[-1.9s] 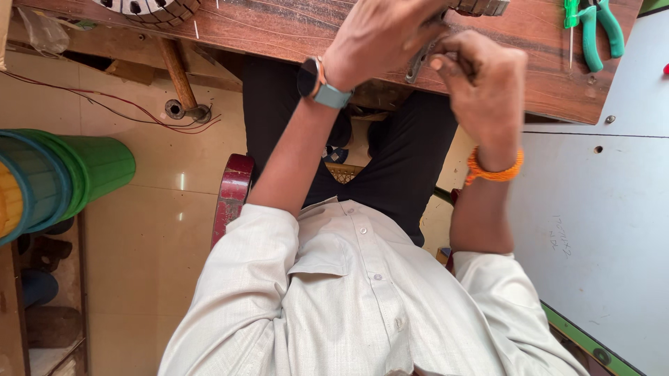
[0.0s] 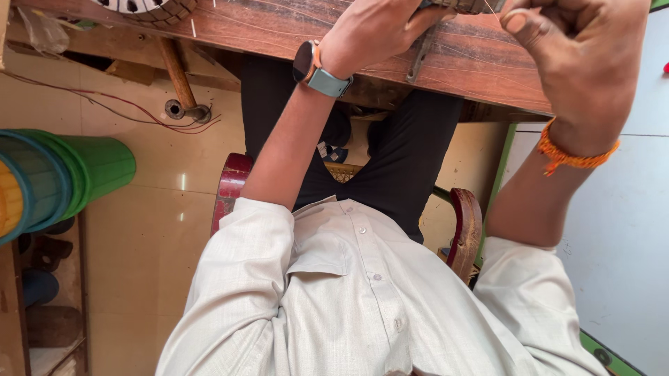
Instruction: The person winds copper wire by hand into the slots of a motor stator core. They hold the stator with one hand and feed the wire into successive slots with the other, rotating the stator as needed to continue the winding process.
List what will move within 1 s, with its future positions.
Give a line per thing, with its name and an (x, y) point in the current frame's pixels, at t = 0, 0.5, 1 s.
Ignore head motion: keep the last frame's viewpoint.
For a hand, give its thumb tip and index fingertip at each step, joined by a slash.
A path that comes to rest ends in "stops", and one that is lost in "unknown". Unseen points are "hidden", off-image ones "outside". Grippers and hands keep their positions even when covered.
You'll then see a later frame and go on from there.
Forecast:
left hand: (439, 17)/outside (439, 14)/outside (434, 38)/(446, 12)
right hand: (518, 25)/(524, 26) (485, 31)/(490, 32) (425, 68)/(425, 60)

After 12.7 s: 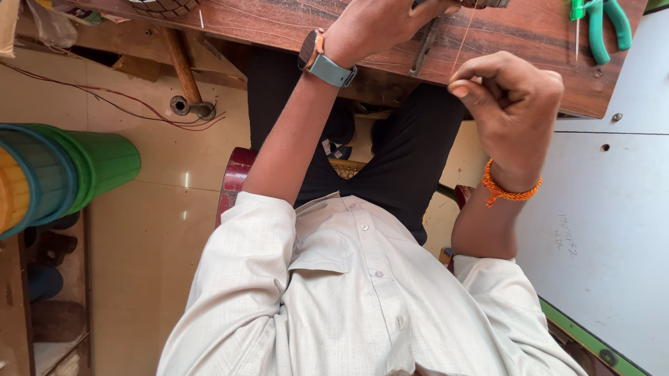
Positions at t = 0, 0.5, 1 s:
thin copper wire: (462, 44) (446, 57) (413, 86)
right hand: (449, 78)/(460, 83) (448, 81)/(452, 81) (405, 108)/(409, 105)

